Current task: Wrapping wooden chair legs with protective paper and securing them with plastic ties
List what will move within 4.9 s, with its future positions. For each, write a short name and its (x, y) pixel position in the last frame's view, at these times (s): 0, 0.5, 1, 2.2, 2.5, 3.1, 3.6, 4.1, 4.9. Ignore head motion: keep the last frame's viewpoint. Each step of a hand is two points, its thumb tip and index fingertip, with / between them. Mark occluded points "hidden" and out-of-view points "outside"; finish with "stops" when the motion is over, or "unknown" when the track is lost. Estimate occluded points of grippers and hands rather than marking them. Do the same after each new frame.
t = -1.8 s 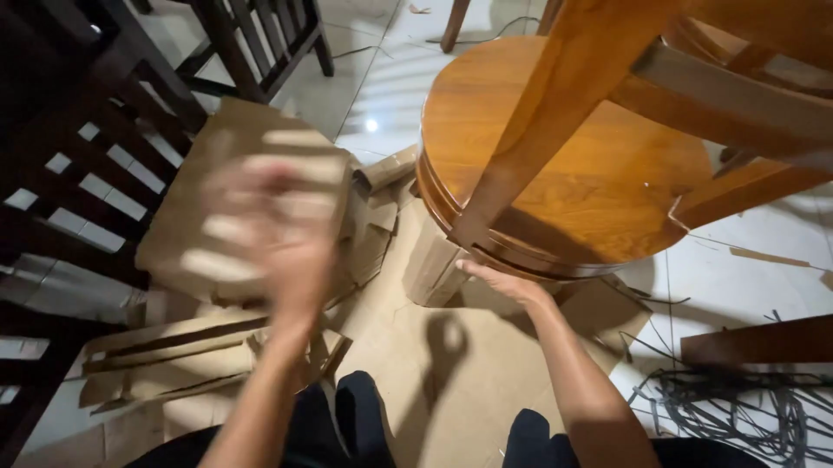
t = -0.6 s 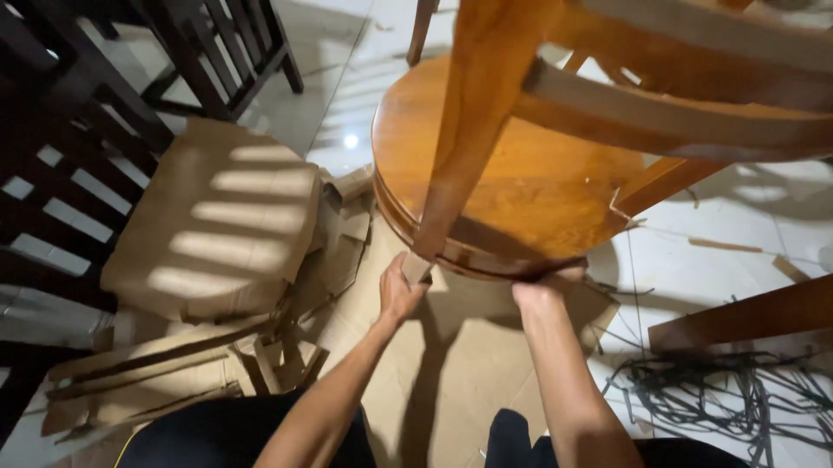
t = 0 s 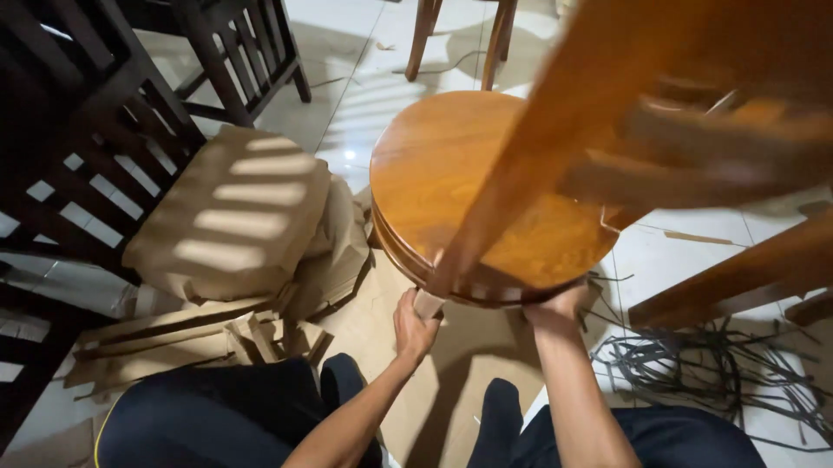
round-seat wooden chair: (501, 195) (501, 204) (488, 183) (510, 201) stops
brown protective paper strip: (426, 306) (427, 309) (424, 298) (435, 316) (445, 310) (441, 317) (438, 320) (437, 311) (438, 309)
left hand: (438, 316)/(425, 300) (440, 314)/(429, 300) (436, 306)/(422, 293) (443, 333)/(431, 299) (446, 329)/(434, 304) (448, 328)/(443, 306) (451, 335)/(433, 307) (447, 330)/(431, 303) (445, 334)/(439, 299)
right hand: (575, 258)/(558, 241) (582, 283)/(561, 269) (570, 244)/(549, 248) (432, 344)/(462, 319) (426, 314)/(450, 297) (439, 312)/(463, 297) (434, 319)/(455, 302) (433, 313)/(469, 299) (442, 312)/(473, 297)

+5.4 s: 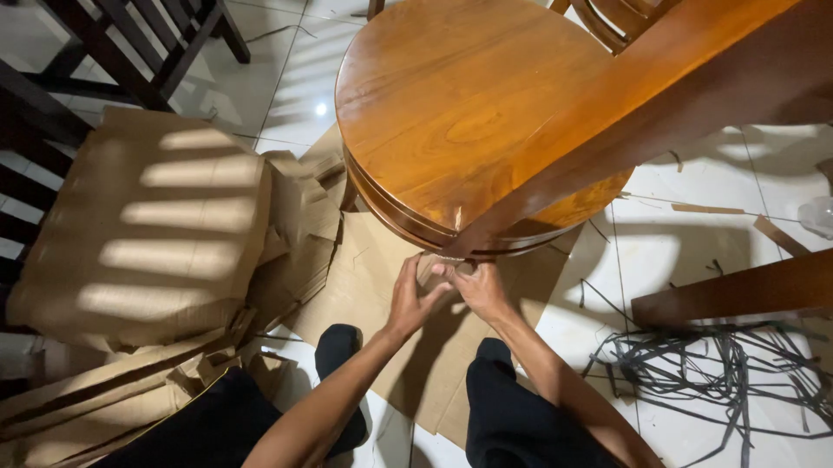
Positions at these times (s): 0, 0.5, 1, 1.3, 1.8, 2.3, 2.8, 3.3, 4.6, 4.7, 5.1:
brown protective paper strip: (432, 270) (434, 266) (430, 279) (431, 274) (425, 277) (440, 288) (436, 291) (432, 287) (426, 277) (419, 272) (429, 277)
gray plastic tie: hidden hidden hidden hidden hidden hidden hidden hidden outside outside (663, 405)
left hand: (451, 285)/(431, 256) (445, 283)/(436, 269) (443, 278)/(437, 260) (433, 263)/(425, 239) (420, 254)/(403, 238) (438, 270)/(426, 250) (436, 275)/(428, 260) (429, 275)/(425, 258) (424, 253)/(420, 236) (416, 247)/(410, 229) (433, 263)/(423, 249)
right hand: (445, 273)/(460, 257) (442, 277)/(451, 257) (491, 305)/(496, 288) outside outside outside outside outside outside outside (666, 407)/(657, 402)

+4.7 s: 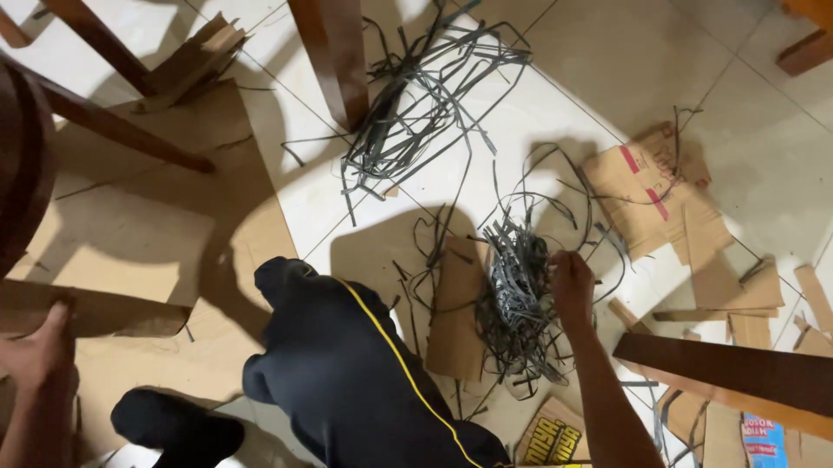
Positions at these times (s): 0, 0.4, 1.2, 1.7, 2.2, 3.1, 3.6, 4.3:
brown protective paper strip: (94, 313) (97, 309) (23, 316) outside outside outside stops
gray plastic tie: (552, 263) (367, 187) (123, 272) (12, 315) (21, 332) (51, 329) (35, 335) (55, 310)
left hand: (59, 299)/(33, 292) (115, 285)/(92, 285) (119, 272)/(71, 262) (47, 298)/(73, 275) (11, 320)/(16, 310) (43, 327)/(34, 321) (70, 325)/(56, 330) (36, 307)/(70, 318)
right hand: (559, 260)/(551, 260) (368, 187)/(364, 189) (113, 297)/(111, 268) (28, 321)/(95, 294) (51, 307)/(94, 273) (80, 285)/(42, 293) (84, 310)/(24, 317) (60, 312)/(49, 317)

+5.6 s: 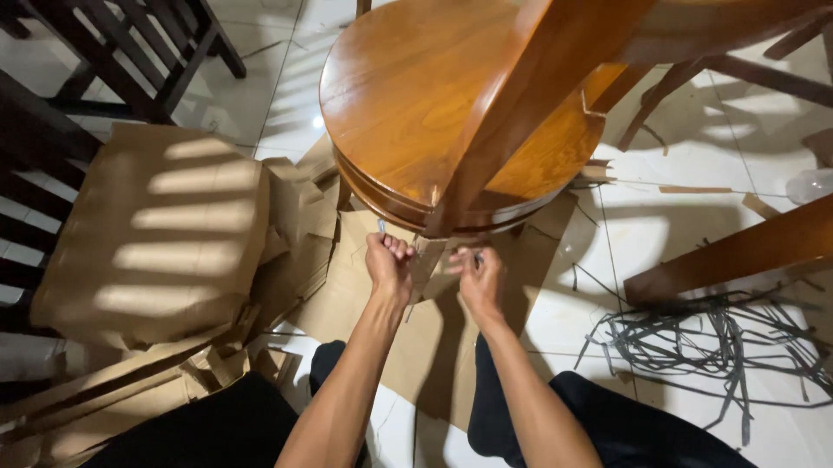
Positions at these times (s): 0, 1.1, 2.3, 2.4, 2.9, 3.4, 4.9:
left hand: (381, 231)/(384, 243) (383, 236)/(388, 247) (384, 254)/(394, 267) (379, 248)/(385, 258) (384, 232)/(387, 242) (384, 237)/(389, 246) (431, 265)/(432, 258)
right hand: (468, 251)/(462, 255) (456, 251)/(450, 253) (460, 246)/(458, 248) (462, 249)/(459, 248) (457, 261)/(453, 256) (447, 262)/(445, 260) (437, 258)/(443, 257)

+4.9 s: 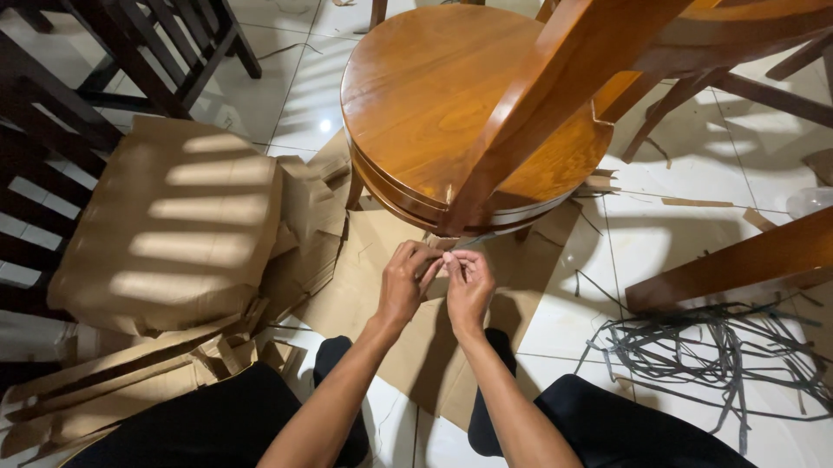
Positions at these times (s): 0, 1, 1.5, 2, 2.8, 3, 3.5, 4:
gray plastic tie: (440, 257) (443, 252) (445, 252) (442, 247) (451, 250) (452, 249) (447, 233) (447, 233)
left hand: (442, 262)/(443, 255) (440, 259)/(435, 258) (438, 258)/(438, 255) (442, 264)/(441, 260) (430, 259)/(425, 254) (429, 261)/(426, 258) (477, 381)/(471, 393) outside
right hand: (447, 256)/(454, 255) (447, 263)/(443, 255) (445, 263)/(443, 257) (446, 256)/(443, 255) (462, 256)/(460, 258) (465, 255)/(463, 258) (486, 255)/(477, 265) (643, 438)/(628, 438)

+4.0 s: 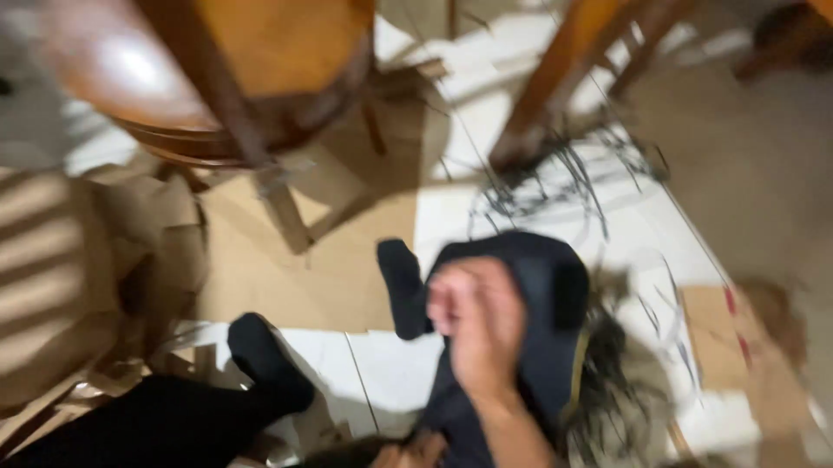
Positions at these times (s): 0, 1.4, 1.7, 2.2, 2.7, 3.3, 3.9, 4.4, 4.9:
gray plastic tie: hidden (610, 319) (635, 319) (586, 204) (343, 181) (270, 209) (266, 215) (282, 229) (275, 221)
left hand: outside/(434, 442) (424, 414)/(425, 409) (437, 428)/(443, 408) (379, 416)/(373, 383) (216, 203)/(221, 179) (241, 190)/(249, 195) (248, 216)/(257, 220) (265, 236)/(273, 241) (266, 240)/(275, 250)
right hand: (461, 269)/(451, 275) (613, 329)/(609, 329) (645, 319)/(642, 316) (563, 200)/(562, 191) (333, 177)/(345, 182) (289, 212)/(308, 211) (269, 214)/(274, 206) (297, 213)/(291, 206) (290, 211)/(268, 206)

